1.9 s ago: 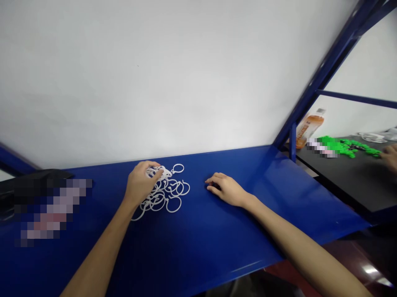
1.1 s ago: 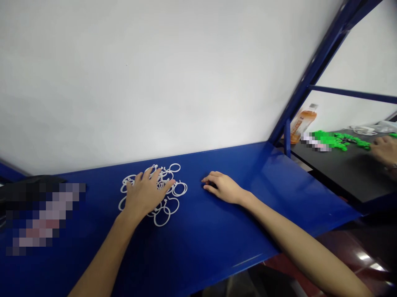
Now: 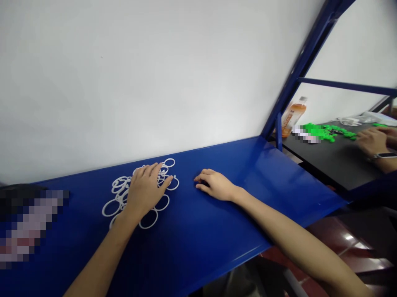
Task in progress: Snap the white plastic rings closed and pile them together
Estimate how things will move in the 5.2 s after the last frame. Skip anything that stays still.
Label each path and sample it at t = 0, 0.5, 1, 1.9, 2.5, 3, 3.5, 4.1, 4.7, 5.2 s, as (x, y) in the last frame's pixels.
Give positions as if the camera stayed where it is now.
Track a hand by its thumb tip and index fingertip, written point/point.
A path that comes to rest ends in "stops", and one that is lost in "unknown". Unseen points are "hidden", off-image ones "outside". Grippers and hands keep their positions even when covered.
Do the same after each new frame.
bunch of white plastic rings: (139, 195) (142, 196) (141, 189) (142, 195) (143, 196) (131, 198) stops
white plastic ring: hidden hidden hidden (190, 178) (190, 178) (179, 187) (183, 193) (183, 200) (221, 167) (221, 168)
left hand: (172, 175)/(162, 163) (168, 172)/(167, 170) (147, 201)/(143, 183) (134, 195)/(134, 185) (132, 194)/(130, 181) (180, 181)/(180, 176) (179, 188)/(178, 183) (175, 187)/(177, 192) (170, 186)/(170, 181) (166, 184)/(162, 172)
right hand: (197, 185)/(194, 182) (197, 186)/(195, 182) (189, 180)/(184, 172) (193, 183)/(194, 182) (193, 184)/(194, 182) (186, 192)/(183, 190) (183, 186)/(183, 184) (183, 193)/(182, 196) (219, 162)/(217, 160) (178, 199)/(178, 188)

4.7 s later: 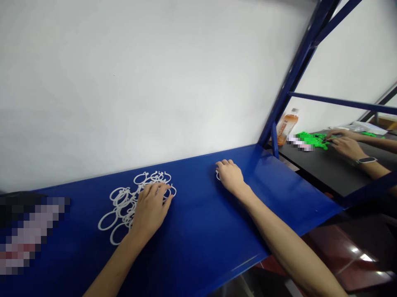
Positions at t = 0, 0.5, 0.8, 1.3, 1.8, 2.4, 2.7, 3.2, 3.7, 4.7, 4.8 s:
white plastic ring: (171, 191) (174, 192) (187, 197) (186, 197) (185, 202) (194, 190) (219, 170) (216, 172) stops
white plastic ring: hidden hidden hidden hidden hidden hidden hidden (185, 195) (187, 202) (221, 167) (221, 169)
white plastic ring: hidden hidden hidden hidden hidden hidden hidden (177, 189) (177, 189) (183, 195) (183, 195)
left hand: (171, 194)/(171, 189) (167, 191)/(163, 179) (168, 196)/(171, 181) (178, 196)/(183, 193) (176, 195)/(180, 183) (182, 194)/(174, 180) (172, 197)/(169, 197) (186, 201)/(185, 203) (181, 196)/(181, 194) (181, 201)/(184, 202) (183, 202)/(185, 201)
right hand: (219, 169)/(217, 168) (178, 206)/(178, 195) (184, 207)/(192, 197) (186, 203)/(185, 191) (187, 197)/(186, 199) (194, 185)/(192, 186) (221, 166)/(220, 165) (187, 194)/(187, 194) (187, 196)/(182, 198) (222, 164)/(221, 165) (222, 165)/(220, 166)

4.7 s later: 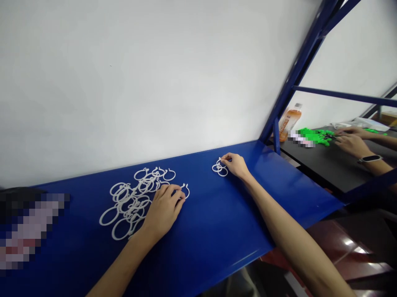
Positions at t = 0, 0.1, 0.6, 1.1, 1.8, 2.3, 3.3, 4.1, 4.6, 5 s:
white plastic ring: (184, 191) (184, 192) (183, 191) (189, 196) (195, 192) (226, 166) stops
white plastic ring: (169, 175) (169, 175) (169, 175) (169, 175) (169, 174) (184, 193) (185, 192) (192, 203) (223, 153) (223, 161)
left hand: (182, 197)/(185, 199) (184, 198)/(186, 197) (185, 196)/(181, 185) (182, 191)/(181, 185) (183, 193)/(179, 178) (184, 200)/(193, 193) (181, 192)/(182, 179) (185, 197)/(184, 206) (167, 182)/(167, 174) (168, 185)/(167, 180)
right hand: (223, 160)/(222, 161) (223, 161)/(221, 163) (204, 168)/(204, 169) (190, 190)/(187, 191) (195, 186)/(193, 189) (229, 163)/(228, 164) (190, 189)/(194, 196) (191, 197)/(188, 200) (223, 151)/(219, 152) (223, 158)/(222, 160)

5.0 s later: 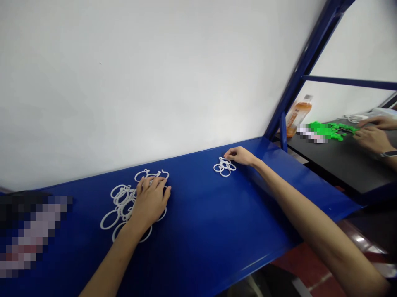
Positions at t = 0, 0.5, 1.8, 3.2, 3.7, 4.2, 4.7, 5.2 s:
white plastic ring: hidden (167, 177) (193, 212) (221, 162) stops
white plastic ring: hidden hidden hidden (163, 192) (176, 188) (193, 199) (193, 214) (194, 200)
left hand: (169, 186)/(168, 181) (175, 189)/(173, 184) (184, 197)/(187, 206) (170, 195)/(167, 194) (179, 194)/(178, 198) (185, 199)/(187, 190) (185, 201)/(188, 207) (190, 200)/(190, 206)
right hand: (226, 157)/(225, 159) (223, 152)/(221, 152) (194, 203)/(192, 209) (221, 160)/(219, 160) (198, 181)/(197, 180) (195, 193)/(192, 194) (192, 209)/(192, 212) (194, 193)/(194, 194)

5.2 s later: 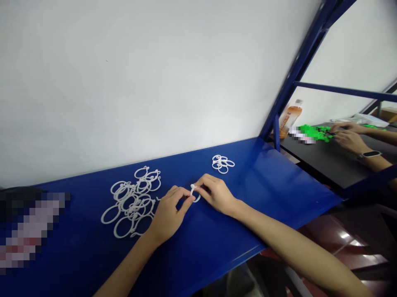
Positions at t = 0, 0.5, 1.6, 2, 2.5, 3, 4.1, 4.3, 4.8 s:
white plastic ring: (195, 194) (189, 189) (212, 164) stops
white plastic ring: hidden hidden hidden (189, 190) (195, 189) (200, 190) (199, 204) (200, 207) (192, 191)
left hand: (191, 195)/(190, 200) (189, 195)/(189, 195) (166, 187)/(163, 191) (191, 197)/(187, 202) (191, 201)/(188, 195) (188, 197)/(185, 195) (186, 194)/(193, 197) (186, 195)/(190, 201) (194, 196)/(189, 204)
right hand: (195, 188)/(194, 189) (195, 194)/(195, 193) (218, 165)/(218, 164) (193, 189)/(193, 190) (196, 187)/(194, 189) (197, 183)/(196, 186) (191, 199)/(195, 201) (191, 202)/(194, 204) (193, 191)/(193, 187)

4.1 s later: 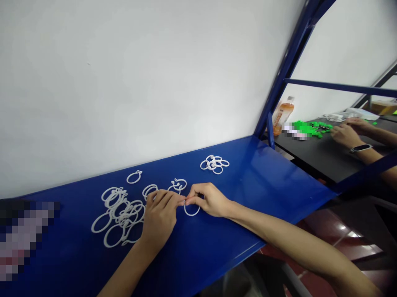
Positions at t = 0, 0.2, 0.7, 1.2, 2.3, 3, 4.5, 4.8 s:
white plastic ring: (192, 207) (192, 210) (184, 195) (187, 201) (208, 169) stops
white plastic ring: (181, 184) (181, 184) (181, 184) (181, 184) (181, 184) (183, 198) (188, 196) (214, 166)
left hand: (179, 197)/(186, 200) (179, 198)/(183, 204) (187, 199)/(183, 207) (194, 206)/(187, 210) (175, 193)/(176, 191) (181, 195)/(182, 194) (185, 197)/(183, 191) (179, 195)/(177, 190)
right hand: (184, 202)/(189, 204) (183, 206)/(188, 208) (185, 194)/(186, 190) (194, 198)/(190, 201) (209, 166)/(206, 166) (191, 186)/(188, 181) (188, 193)/(191, 194) (215, 165)/(214, 166)

